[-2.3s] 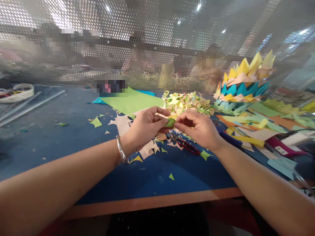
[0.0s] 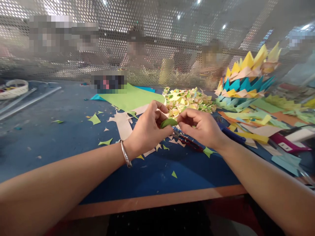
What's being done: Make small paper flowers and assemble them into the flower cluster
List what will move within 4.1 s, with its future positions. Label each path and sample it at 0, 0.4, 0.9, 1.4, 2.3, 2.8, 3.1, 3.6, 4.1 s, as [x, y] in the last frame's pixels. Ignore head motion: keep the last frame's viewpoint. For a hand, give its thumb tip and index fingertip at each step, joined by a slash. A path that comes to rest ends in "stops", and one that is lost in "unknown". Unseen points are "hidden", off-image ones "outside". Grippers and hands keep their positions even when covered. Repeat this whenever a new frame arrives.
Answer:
small green paper piece: [169, 123] [169, 124] [174, 127] [169, 122] [173, 124] [173, 122] [173, 123] [170, 125] [171, 126]
left hand: [169, 129]/[166, 115] [169, 131]/[167, 117] [171, 126]/[169, 118] [168, 123]/[163, 121] [175, 123]/[177, 127] [175, 129]/[177, 127] [173, 130]/[176, 129] [177, 131]/[176, 133] [176, 131]/[174, 137]

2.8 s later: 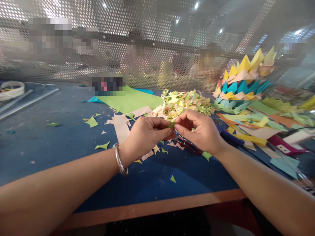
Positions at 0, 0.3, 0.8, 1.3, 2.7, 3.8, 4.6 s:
small green paper piece: [172, 125] [171, 126] [169, 128] [170, 129] [169, 128] [166, 144] [166, 144]
small peach paper piece: hidden hidden hidden hidden hidden [151, 134] [169, 132]
left hand: [174, 132]/[176, 130] [172, 133]/[175, 132] [176, 134]/[174, 136] [175, 135]/[172, 141] [169, 132]/[165, 139] [154, 135]/[151, 138] [170, 130]/[172, 137]
right hand: [175, 128]/[178, 129] [174, 129]/[175, 125] [173, 129]/[176, 129] [173, 129]/[176, 130] [172, 133]/[174, 133] [171, 145]/[177, 148] [174, 132]/[175, 136]

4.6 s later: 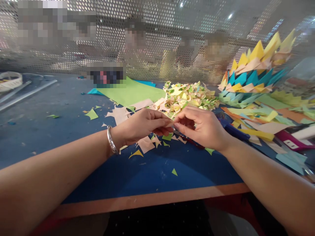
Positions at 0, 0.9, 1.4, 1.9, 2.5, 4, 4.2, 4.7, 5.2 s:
small peach paper piece: [171, 125] [172, 123] [170, 123] [172, 121] [172, 121] [170, 120] [171, 119] [172, 117] [174, 116]
left hand: [173, 123]/[174, 130] [175, 128]/[173, 128] [170, 127]/[167, 131] [171, 126]/[168, 129] [168, 125]/[164, 122] [172, 126]/[176, 115] [173, 126]/[178, 114] [171, 117]/[169, 116] [176, 117]/[171, 116]
right hand: [176, 125]/[177, 129] [175, 124]/[179, 125] [173, 126]/[178, 128] [175, 125]/[179, 129] [178, 126]/[182, 129] [176, 128]/[170, 125] [176, 129]/[170, 124] [175, 124]/[174, 125] [177, 119]/[179, 121]

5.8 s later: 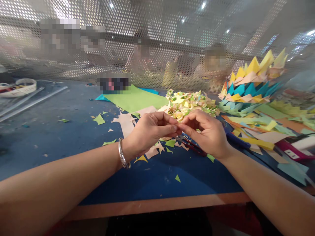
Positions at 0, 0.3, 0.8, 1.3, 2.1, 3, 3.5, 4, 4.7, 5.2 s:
small green paper piece: [171, 143] [171, 143] [171, 143] [171, 143] [171, 143] [170, 143] [172, 125] [172, 123] [172, 123] [176, 127]
left hand: [181, 129]/[177, 126] [180, 130]/[177, 127] [183, 133]/[180, 132] [182, 132]/[179, 135] [182, 130]/[181, 137] [166, 145]/[171, 144] [170, 128]/[170, 126] [171, 127]/[170, 123] [171, 125]/[170, 123] [176, 128]/[175, 125]

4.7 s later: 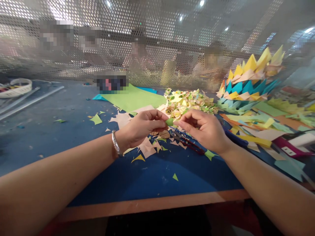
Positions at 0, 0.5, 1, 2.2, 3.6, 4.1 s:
small peach paper piece: [176, 123] [175, 125] [173, 128] [175, 132] [175, 127] [173, 127]
left hand: [168, 124]/[167, 122] [173, 126]/[171, 124] [171, 126]/[170, 124] [175, 133]/[173, 124] [175, 129]/[168, 121] [174, 127]/[166, 119]

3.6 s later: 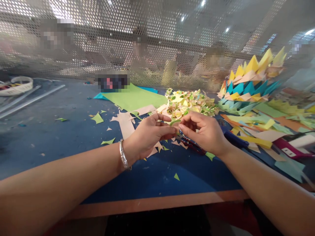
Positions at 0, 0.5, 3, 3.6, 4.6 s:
small green paper piece: [175, 122] [173, 123] [177, 127] [180, 124] [184, 128]
small peach paper piece: [177, 127] [175, 127] [176, 130] [177, 129] [180, 133]
blue hot glue gun: [233, 138] [233, 138] [240, 127] [255, 128] [220, 149]
left hand: [177, 129]/[170, 121] [176, 127]/[168, 119] [176, 129]/[172, 127] [176, 131]/[173, 128] [177, 134]/[176, 134]
right hand: [179, 127]/[181, 129] [178, 128]/[180, 130] [240, 133]/[238, 136] [238, 135]/[239, 149] [212, 159]/[212, 161]

